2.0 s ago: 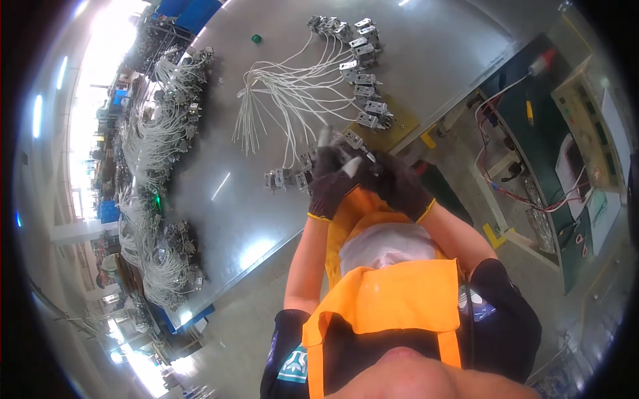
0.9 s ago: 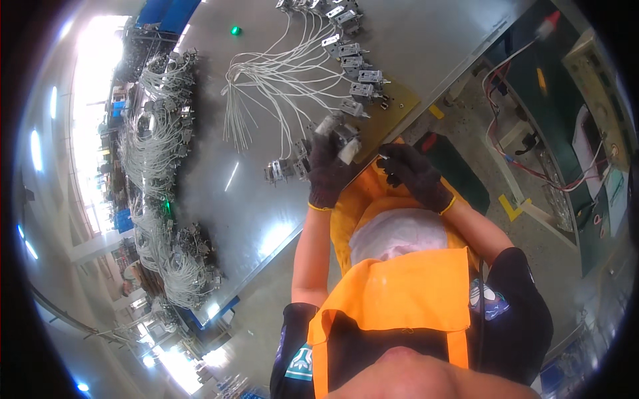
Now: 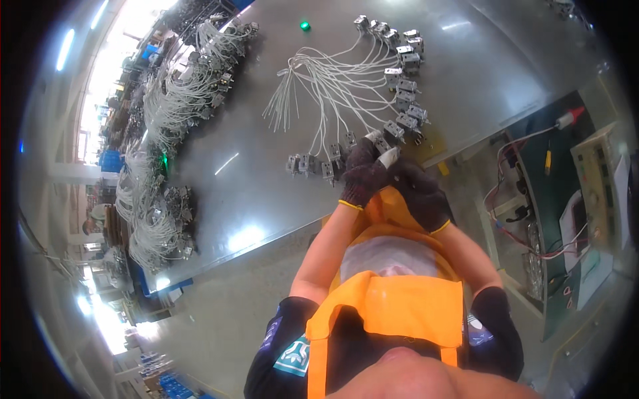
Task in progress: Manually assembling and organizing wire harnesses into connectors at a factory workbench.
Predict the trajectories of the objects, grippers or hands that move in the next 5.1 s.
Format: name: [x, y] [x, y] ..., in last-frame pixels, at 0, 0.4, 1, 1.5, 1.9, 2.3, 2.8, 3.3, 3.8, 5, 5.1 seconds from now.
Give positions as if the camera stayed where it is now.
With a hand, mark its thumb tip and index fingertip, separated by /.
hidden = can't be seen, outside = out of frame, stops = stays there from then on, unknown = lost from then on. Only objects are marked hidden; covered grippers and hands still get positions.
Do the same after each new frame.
bundle of white wires with metal thermostats: [351, 92] [347, 95] [348, 92] [367, 101] [369, 95] [368, 91] [365, 88] stops
small metal adjusting tool: [397, 179] [395, 176] [401, 174] [406, 172] [410, 171] [397, 169] [395, 171] [416, 167] [406, 167] [348, 189] [350, 188]
left hand: [392, 154]/[383, 135] [383, 160]/[358, 129] [369, 149]/[356, 127] [378, 166]/[367, 144] [381, 162]/[371, 138] [392, 155]/[377, 137] [384, 167]/[376, 139] [389, 158]/[371, 132] [391, 155]/[380, 133] [350, 198]/[346, 166] [346, 200]/[343, 172]
right hand: [396, 176]/[391, 171] [399, 180]/[388, 174] [337, 207]/[330, 199] [437, 116]/[429, 113] [412, 173]/[406, 166] [393, 180]/[388, 169] [405, 168]/[395, 168] [427, 168]/[417, 165] [400, 175]/[395, 167] [360, 191]/[353, 183] [361, 190]/[353, 187]

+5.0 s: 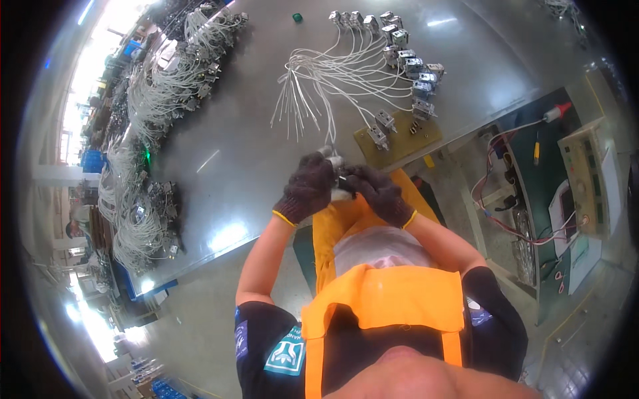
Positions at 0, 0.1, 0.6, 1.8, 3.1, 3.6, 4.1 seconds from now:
small metal adjusting tool: [342, 179] [344, 177] hidden [402, 154] hidden [402, 155] [424, 146]
left hand: [345, 188]/[341, 155] [339, 190]/[337, 161] [372, 159]/[359, 136] [387, 146]/[370, 127] [390, 144]/[380, 127] [396, 145]/[387, 132] [391, 153]/[384, 123]
right hand: [355, 180]/[347, 173] [356, 178]/[348, 176] [414, 121]/[405, 116] [388, 166]/[385, 150] [389, 168]/[388, 156] [396, 162]/[390, 157] [413, 154]/[411, 142]

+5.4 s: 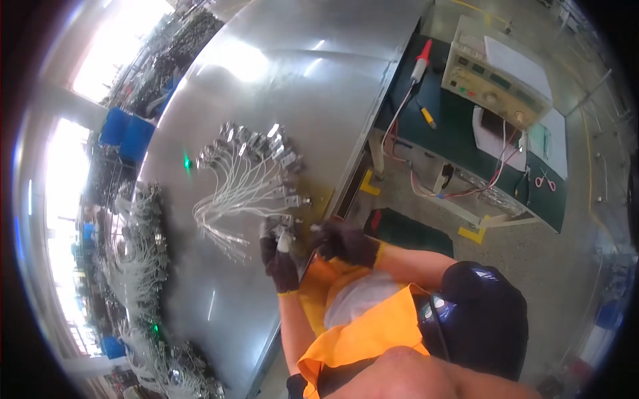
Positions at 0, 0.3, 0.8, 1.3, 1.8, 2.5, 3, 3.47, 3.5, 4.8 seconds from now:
bundle of white wires with metal thermostats: [248, 188] [250, 181] [247, 183] [216, 235] [219, 287] [317, 26] hidden hidden hidden hidden
bundle of white wires with metal thermostats: hidden hidden hidden hidden [108, 300] [108, 300] [108, 300] [115, 268] [116, 267] [150, 297]
small metal adjusting tool: [316, 228] [374, 178] [452, 108] stops
left hand: [287, 236]/[266, 222] [195, 213]/[183, 196] [203, 209]/[200, 207] [161, 218]/[149, 206] [169, 286]/[144, 273] [175, 284]/[161, 280] [153, 289]/[143, 297] [139, 263]/[138, 263] [142, 261]/[141, 261] [201, 282]/[164, 288]
right hand: [334, 222]/[324, 218] [436, 122]/[437, 110] [374, 103]/[375, 86] [216, 207]/[194, 154] [197, 267]/[181, 263] [303, 13]/outside [236, 206]/[226, 191] [230, 229]/[218, 214] [230, 229]/[218, 215] [154, 312]/[149, 317]

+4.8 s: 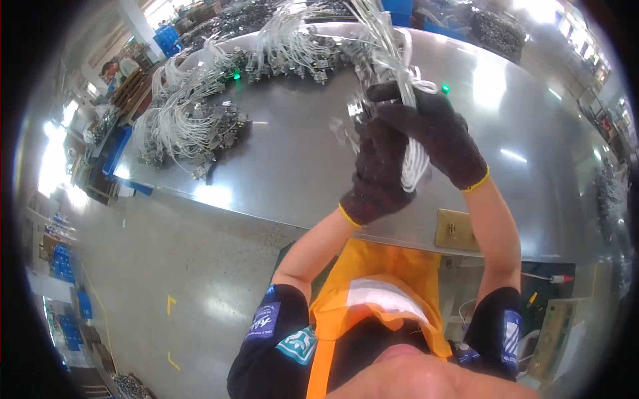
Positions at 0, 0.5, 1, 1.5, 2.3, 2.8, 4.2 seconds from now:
bundle of white wires with metal thermostats: [391, 100] [425, 147] [422, 164] [396, 185] [445, 176] [418, 164] [418, 175]
yellow-handled screwdriver: [532, 298] [532, 298] [532, 298] [532, 298] [532, 298] [535, 307] [473, 249]
left hand: [422, 171]/[407, 120] [437, 203]/[448, 183] [455, 183]/[453, 180] [432, 201]/[435, 197] [434, 206]/[434, 193] [445, 240]/[452, 214] [458, 238]/[456, 217]
right hand: [397, 116]/[379, 105] [439, 163]/[434, 167] [460, 189]/[466, 179] [516, 215]/[515, 209] [502, 180]/[515, 176] [532, 307]/[536, 308] [470, 254]/[470, 239]

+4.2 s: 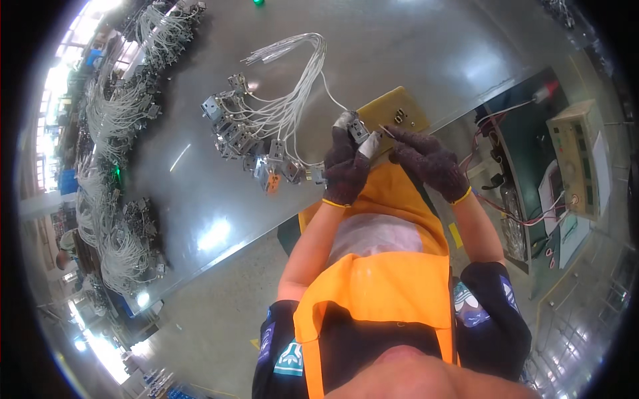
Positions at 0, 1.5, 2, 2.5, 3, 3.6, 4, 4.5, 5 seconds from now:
bundle of white wires with metal thermostats: [272, 118] [277, 111] [283, 109] [291, 103] [288, 103] [290, 103] [289, 96] [293, 99] [296, 103]
yellow-handled screwdriver: [397, 140] [367, 184] [389, 127] [406, 132] [391, 150] [375, 170] [363, 184] [403, 118] [406, 124]
left hand: [373, 139]/[352, 117] [340, 178]/[337, 152] [358, 160]/[339, 132] [379, 140]/[362, 114] [391, 137]/[377, 123] [396, 135]/[382, 122] [334, 138]/[317, 104] [372, 149]/[356, 127] [378, 139]/[354, 116]
right hand: [397, 150]/[386, 129] [363, 174]/[357, 141] [379, 135]/[375, 113] [398, 139]/[389, 117] [396, 145]/[393, 139] [398, 146]/[399, 141] [366, 189]/[349, 163] [398, 129]/[387, 112] [407, 138]/[396, 120]

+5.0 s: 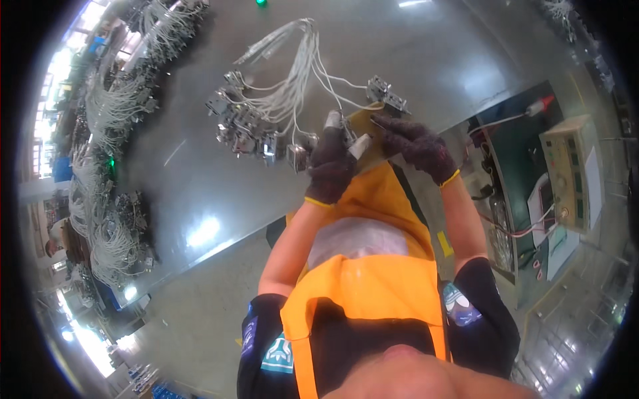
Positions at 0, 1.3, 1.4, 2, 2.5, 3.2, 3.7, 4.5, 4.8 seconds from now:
bundle of white wires with metal thermostats: [283, 105] [284, 97] [284, 95] [284, 94] [289, 91] [286, 92] [288, 90] [300, 109] [300, 108]
yellow-handled screwdriver: [384, 128] [388, 152] [383, 161] [399, 125] [387, 137] [393, 150] [388, 147] [381, 142] [380, 142]
left hand: [359, 142]/[338, 119] [350, 160]/[343, 133] [340, 162]/[336, 135] [362, 147]/[353, 120] [373, 141]/[354, 113] [343, 144]/[340, 114] [361, 147]/[347, 119] [372, 146]/[355, 118] [373, 140]/[363, 126]
right hand: [386, 141]/[377, 124] [370, 158]/[365, 142] [362, 168]/[352, 149] [384, 134]/[377, 116] [382, 142]/[377, 126] [369, 161]/[361, 143] [354, 138]/[345, 129] [380, 153]/[378, 140] [376, 143]/[376, 139]

